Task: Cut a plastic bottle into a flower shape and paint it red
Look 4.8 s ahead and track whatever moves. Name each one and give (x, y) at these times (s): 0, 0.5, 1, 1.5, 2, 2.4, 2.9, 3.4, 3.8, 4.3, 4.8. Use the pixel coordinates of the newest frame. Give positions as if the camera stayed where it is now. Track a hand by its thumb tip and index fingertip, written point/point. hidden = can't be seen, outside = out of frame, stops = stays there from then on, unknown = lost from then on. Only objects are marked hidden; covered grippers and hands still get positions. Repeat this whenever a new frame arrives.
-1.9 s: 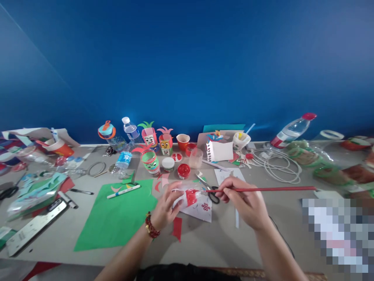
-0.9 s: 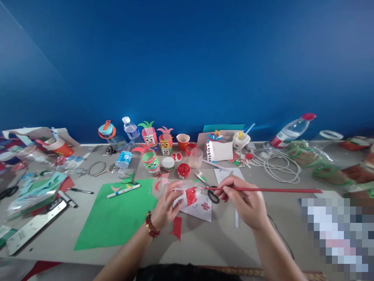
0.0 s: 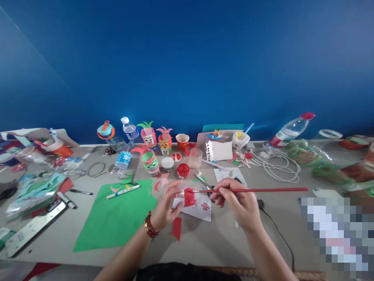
long red paintbrush: (248, 190) (248, 192) (243, 202) (242, 212) (243, 214) (245, 215) (245, 218) (244, 221) (243, 221) (242, 218) (239, 221)
cut clear plastic bottle piece with red paint: (188, 196) (186, 192) (186, 192) (186, 192) (185, 191) (185, 191) (185, 190) (184, 190) (183, 190) (182, 189) (180, 188)
left hand: (180, 203)/(182, 191) (180, 201)/(179, 186) (182, 203)/(177, 184) (183, 205)/(176, 186) (183, 204)/(176, 185) (182, 204)/(176, 185) (182, 203)/(175, 184) (181, 202)/(173, 183) (181, 201)/(173, 183) (179, 200)/(172, 183) (175, 196)/(171, 182)
right hand: (219, 186)/(217, 192) (217, 187)/(213, 191) (218, 191)/(212, 195) (212, 198)/(205, 200) (214, 200)/(206, 204) (216, 201)/(209, 206) (218, 204)/(210, 210) (218, 207)/(210, 213) (217, 206)/(209, 211) stops

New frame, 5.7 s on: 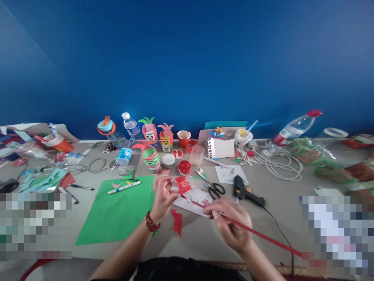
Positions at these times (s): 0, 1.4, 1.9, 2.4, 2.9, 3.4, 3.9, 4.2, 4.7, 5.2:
long red paintbrush: (241, 226) (247, 221) (245, 221) (248, 218) (248, 212) (247, 216) (243, 210) (243, 210) (242, 207) (246, 207)
left hand: (178, 194)/(172, 180) (180, 196)/(174, 182) (178, 193)/(178, 194) (178, 194)/(179, 196) stops
right hand: (215, 210)/(205, 213) (222, 205)/(214, 209) (219, 205)/(211, 209) (224, 203)/(215, 206) (223, 199)/(216, 202) (220, 201)/(212, 205) (217, 197)/(210, 201) (217, 195)/(209, 199) (216, 193)/(209, 197) (222, 195)/(214, 199)

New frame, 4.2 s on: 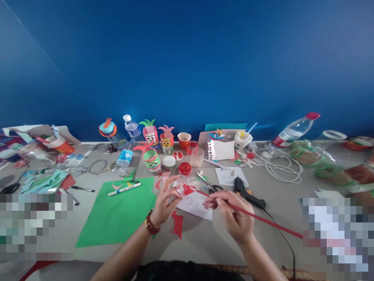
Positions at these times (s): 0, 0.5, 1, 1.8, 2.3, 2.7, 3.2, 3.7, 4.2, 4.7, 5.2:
long red paintbrush: (243, 211) (242, 208) (246, 208) (249, 201) (248, 201) (248, 201) (247, 206) (245, 208) (246, 211) (246, 214) (246, 211)
right hand: (218, 196)/(210, 200) (216, 194)/(209, 198) (222, 196)/(214, 200) (223, 191)/(215, 194) (222, 190)/(214, 193) (221, 190)/(214, 194) (218, 193)/(210, 197) (216, 195)/(209, 198) stops

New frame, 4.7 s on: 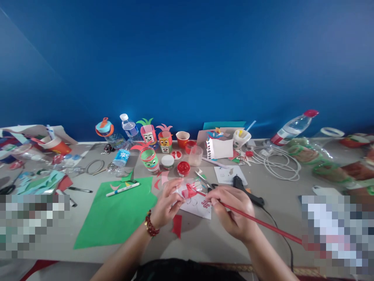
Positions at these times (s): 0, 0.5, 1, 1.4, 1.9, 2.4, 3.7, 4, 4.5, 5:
long red paintbrush: (245, 215) (245, 212) (246, 210) (246, 211) (250, 202) (248, 209) (255, 187) (249, 178) (246, 171) (241, 170)
right hand: (214, 197)/(208, 201) (213, 195)/(208, 201) (217, 194)/(211, 200) (220, 195)/(212, 200) (221, 192)/(214, 196) (222, 194)/(215, 200) (226, 185)/(220, 189) (226, 181)/(221, 184) (226, 176)/(222, 180) (224, 176)/(221, 179)

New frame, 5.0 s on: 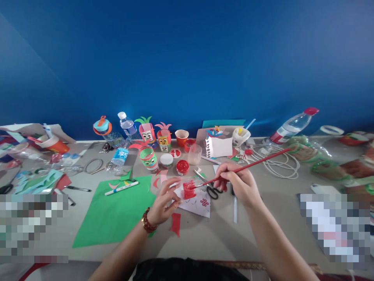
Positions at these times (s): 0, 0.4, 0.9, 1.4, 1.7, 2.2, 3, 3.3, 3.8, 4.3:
long red paintbrush: (241, 169) (244, 173) (249, 172) (250, 174) (257, 175) (251, 179) (254, 176) (254, 177) (255, 178) (263, 181)

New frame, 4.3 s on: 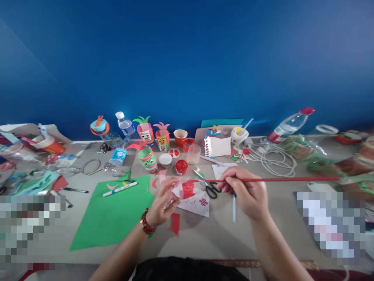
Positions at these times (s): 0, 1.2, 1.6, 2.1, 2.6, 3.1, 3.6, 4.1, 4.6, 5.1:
long red paintbrush: (261, 180) (260, 185) (259, 184) (260, 186) (260, 188) (263, 190) (260, 193) (253, 196) (255, 197) (256, 201)
right hand: (227, 179)/(222, 183) (226, 183)/(220, 188) (226, 181)/(220, 187) (227, 183)/(220, 189) (227, 184)/(220, 190) (229, 184)/(222, 190) (227, 187)/(221, 193) stops

